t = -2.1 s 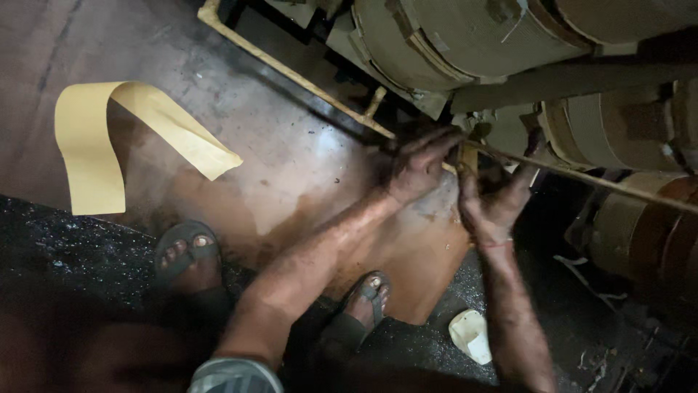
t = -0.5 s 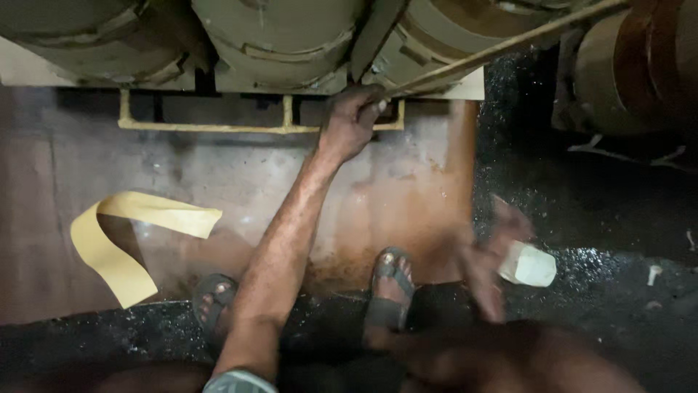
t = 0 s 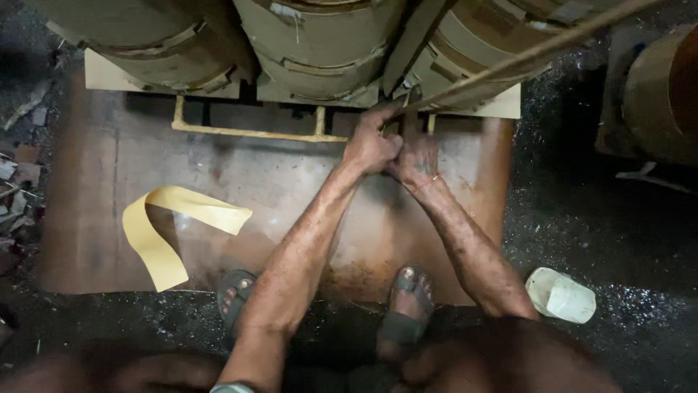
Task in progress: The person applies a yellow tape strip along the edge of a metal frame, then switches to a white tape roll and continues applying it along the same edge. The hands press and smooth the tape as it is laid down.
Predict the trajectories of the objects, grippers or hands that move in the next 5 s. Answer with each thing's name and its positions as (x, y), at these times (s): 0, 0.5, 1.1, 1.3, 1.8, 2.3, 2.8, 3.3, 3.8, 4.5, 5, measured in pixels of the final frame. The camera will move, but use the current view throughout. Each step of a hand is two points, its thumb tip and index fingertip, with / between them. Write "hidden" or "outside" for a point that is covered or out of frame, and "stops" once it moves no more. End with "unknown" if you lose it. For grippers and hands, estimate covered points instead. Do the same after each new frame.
left hand: (395, 136)/(405, 104) (414, 137)/(417, 107) (416, 94)/(421, 86) (373, 96)/(383, 92) (397, 128)/(379, 101) (385, 113)/(388, 104) (388, 113)/(388, 102) (423, 103)/(426, 110) (372, 81)/(397, 76) (338, 120)/(338, 104) unknown
right hand: (374, 148)/(407, 101) (420, 157)/(441, 129) (425, 143)/(445, 116) (414, 122)/(421, 92) (418, 118)/(419, 110) (416, 122)/(418, 102) (400, 137)/(390, 110) (419, 178)/(414, 161) (435, 179)/(438, 160) (402, 147)/(412, 108) (363, 147)/(337, 94)

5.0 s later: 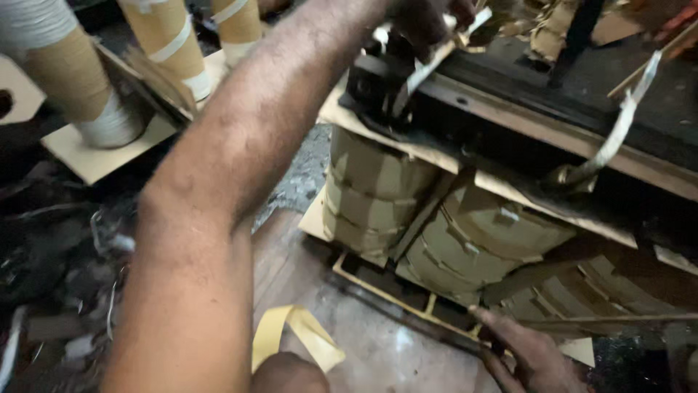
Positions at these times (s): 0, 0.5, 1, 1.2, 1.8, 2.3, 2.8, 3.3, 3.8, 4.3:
white tape roll: hidden hidden (391, 281) (380, 299) (376, 310) (339, 301) (362, 304) (349, 312) (353, 320) (354, 321)
right hand: (487, 349)/(483, 308) (477, 366)/(491, 318) (404, 321)/(438, 270) (385, 315)/(417, 275) (377, 341)/(414, 294) (373, 352)/(382, 319) (356, 335)/(404, 285) (344, 330)/(394, 290) (347, 339)/(390, 299) (351, 344)/(387, 302)

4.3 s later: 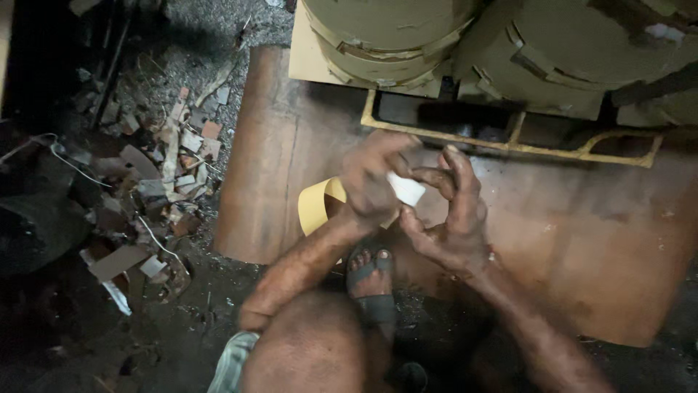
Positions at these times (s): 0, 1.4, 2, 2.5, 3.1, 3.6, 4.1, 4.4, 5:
white tape roll: (405, 189) (527, 135) (422, 182) (427, 174) (464, 120) (483, 122) (480, 107) (474, 109) (476, 102)
left hand: (375, 172)/(410, 141) (426, 185)/(436, 196) (385, 167)/(402, 160) (399, 162)/(407, 173) (418, 137)/(426, 117) (421, 111)/(424, 116) (418, 87)/(424, 82) (422, 102)/(428, 83) (384, 86)/(402, 85)
right hand: (406, 207)/(450, 148) (532, 167)/(579, 101) (425, 194)/(422, 158) (421, 194)/(424, 141) (453, 123)/(450, 116) (448, 139)/(465, 115) (448, 124)/(466, 102) (452, 126)/(467, 106) (464, 119)/(476, 100)

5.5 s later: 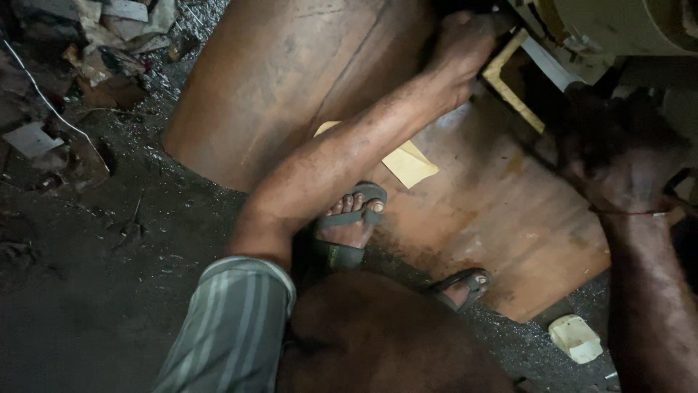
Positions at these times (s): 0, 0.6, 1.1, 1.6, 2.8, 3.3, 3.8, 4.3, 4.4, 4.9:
white tape roll: (583, 93) (584, 95) (599, 112) (625, 124) (440, 23) (444, 16) (484, 92) (529, 170) (522, 159) (516, 150)
left hand: (507, 24)/(516, 32) (516, 39)/(520, 28) (526, 41)/(527, 20) (530, 44)/(523, 11) (453, 60)/(481, 49) (433, 54)/(460, 49) (409, 93)/(423, 76) (498, 133)/(524, 138) (507, 131)/(522, 134) (496, 126)/(506, 122)
right hand: (588, 117)/(603, 100) (597, 117)/(603, 101) (607, 130)/(602, 117) (616, 149)/(603, 132) (434, 64)/(424, 20) (436, 57)/(434, 9) (482, 134)/(493, 96) (528, 183)/(552, 181) (519, 181)/(544, 180) (502, 168)/(556, 143)

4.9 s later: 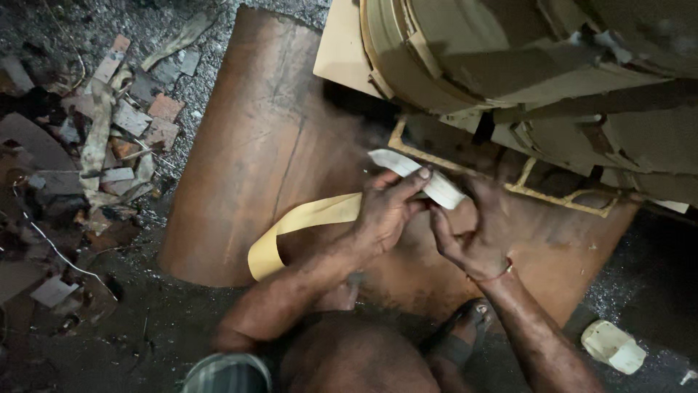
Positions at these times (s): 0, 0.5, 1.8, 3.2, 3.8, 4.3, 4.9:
white tape roll: (445, 192) (441, 189) (454, 131) (456, 134) (458, 130) (421, 122) (378, 114)
left hand: (423, 178)/(431, 171) (418, 167)/(425, 167) (400, 114)/(406, 118) (407, 108)/(407, 113) (415, 120)/(413, 113) (399, 126)/(408, 118) (391, 125)/(382, 102)
right hand: (440, 209)/(469, 180) (434, 195)/(457, 168) (444, 155)/(435, 129) (444, 157)/(438, 130) (461, 155)/(452, 132) (398, 143)/(374, 120) (394, 148)/(367, 121)

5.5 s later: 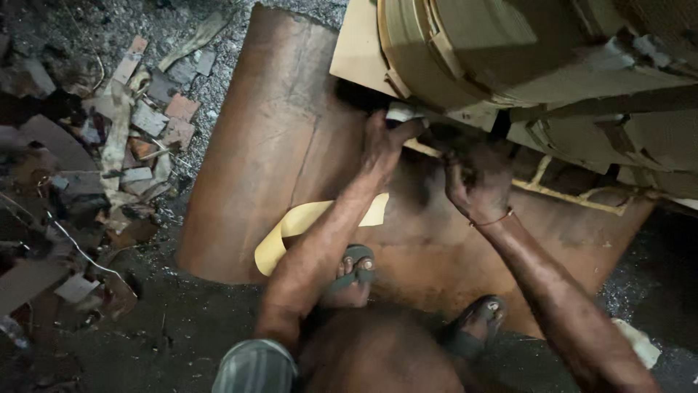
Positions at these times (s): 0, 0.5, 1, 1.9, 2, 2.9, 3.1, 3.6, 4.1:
white tape roll: (402, 114) (431, 128) (467, 153) (385, 130) (385, 126) (442, 145) (421, 143) (373, 139) (443, 138)
left hand: (417, 123)/(413, 111) (421, 127)/(425, 122) (422, 124)/(424, 109) (381, 142)/(385, 108) (378, 134)/(384, 108) (422, 165)/(423, 145) (408, 168)/(406, 124) (370, 136)/(379, 118) (435, 150)/(443, 136)
right hand: (444, 154)/(446, 140) (427, 143)/(435, 125) (457, 156)/(473, 133) (391, 141)/(388, 108) (400, 144)/(396, 111) (442, 159)/(449, 135) (446, 169)/(443, 136) (467, 155)/(459, 142) (433, 153)/(433, 124)

